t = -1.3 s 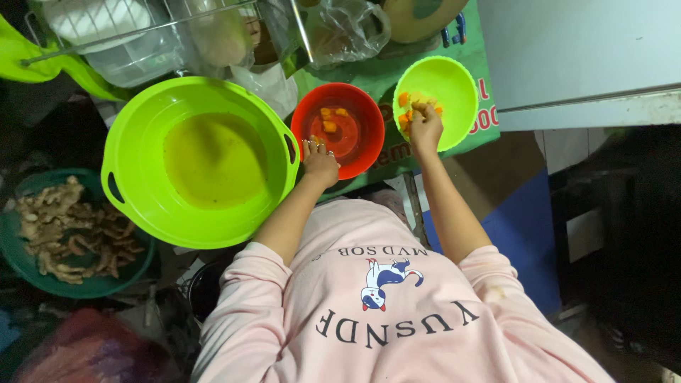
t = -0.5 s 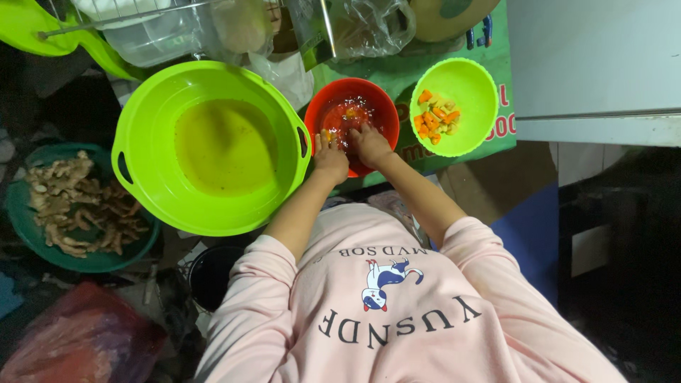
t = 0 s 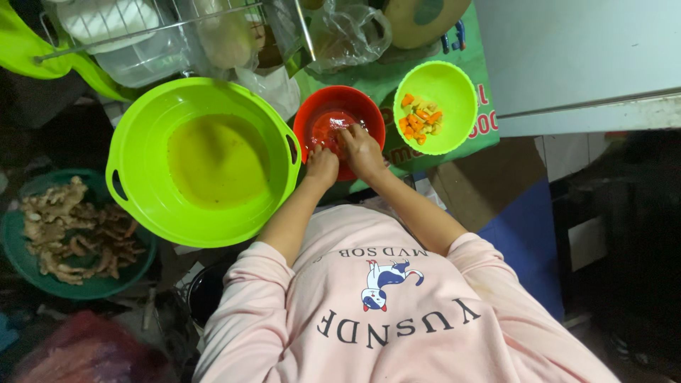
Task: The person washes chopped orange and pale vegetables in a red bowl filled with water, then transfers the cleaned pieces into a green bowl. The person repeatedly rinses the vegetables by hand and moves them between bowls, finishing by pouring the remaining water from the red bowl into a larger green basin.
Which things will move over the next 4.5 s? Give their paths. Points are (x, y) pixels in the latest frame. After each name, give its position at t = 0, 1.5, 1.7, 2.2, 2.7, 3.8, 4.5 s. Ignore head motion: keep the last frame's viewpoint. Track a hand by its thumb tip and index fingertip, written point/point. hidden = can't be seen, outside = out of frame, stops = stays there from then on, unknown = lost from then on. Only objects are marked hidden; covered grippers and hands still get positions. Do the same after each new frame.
left hand: (330, 163)/(330, 163) (329, 154)/(334, 145) (328, 154)/(334, 146) (339, 151)/(334, 141) (338, 161)/(336, 149) (342, 136)/(344, 130) (339, 140)/(345, 134)
right hand: (344, 149)/(340, 129) (342, 149)/(342, 142) (371, 130)/(374, 123) (363, 142)/(362, 127) (357, 134)/(353, 125) (360, 142)/(351, 129) (409, 114)/(414, 105)

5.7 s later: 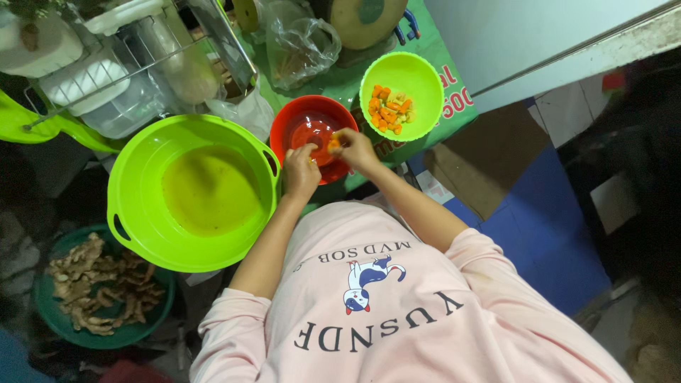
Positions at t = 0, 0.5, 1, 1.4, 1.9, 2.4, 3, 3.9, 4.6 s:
red plastic bowl: (314, 139) (314, 139) (314, 139) (314, 139) (314, 137) (302, 151) (223, 168) (192, 159) (171, 170)
handful of chopped orange vegetable pieces: (334, 144) (395, 114) hidden hidden hidden hidden hidden hidden hidden
left hand: (310, 162)/(315, 146) (317, 168)/(310, 137) (337, 175)/(319, 150) (328, 189)/(324, 171) (318, 165)/(321, 162) (289, 159)/(283, 145) (187, 187)/(184, 177) (177, 182)/(176, 173) (164, 198)/(174, 190)
right hand: (332, 151)/(334, 138) (385, 125)/(393, 116) (357, 145)/(353, 138) (351, 156)/(346, 141) (345, 156)/(345, 148) (347, 156)/(342, 150) (270, 172)/(267, 164) (232, 163)/(227, 138) (233, 162)/(233, 158)

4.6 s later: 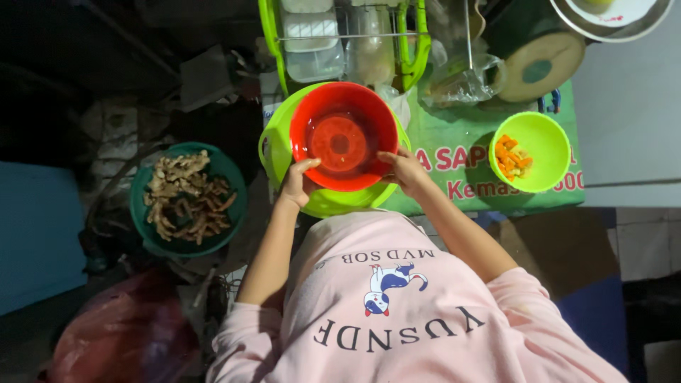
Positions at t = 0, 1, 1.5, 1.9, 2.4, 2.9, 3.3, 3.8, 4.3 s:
red plastic bowl: (344, 136) (324, 146) (321, 146) (321, 146) (323, 144) (334, 137) (350, 135) stops
left hand: (315, 158)/(321, 154) (308, 179)/(283, 146) (309, 178)/(296, 154) (309, 181)/(279, 144) (308, 180)/(291, 156) (312, 170)/(316, 159) (297, 148)/(309, 141) (314, 145)/(322, 141) (331, 162)/(328, 155)
right hand: (382, 150)/(378, 147) (358, 136)/(347, 135) (358, 141)/(349, 135) (347, 152)/(341, 142) (368, 132)/(347, 139) (374, 159)/(369, 134) (386, 161)/(391, 120) (382, 166)/(392, 116) (378, 170)/(385, 116)

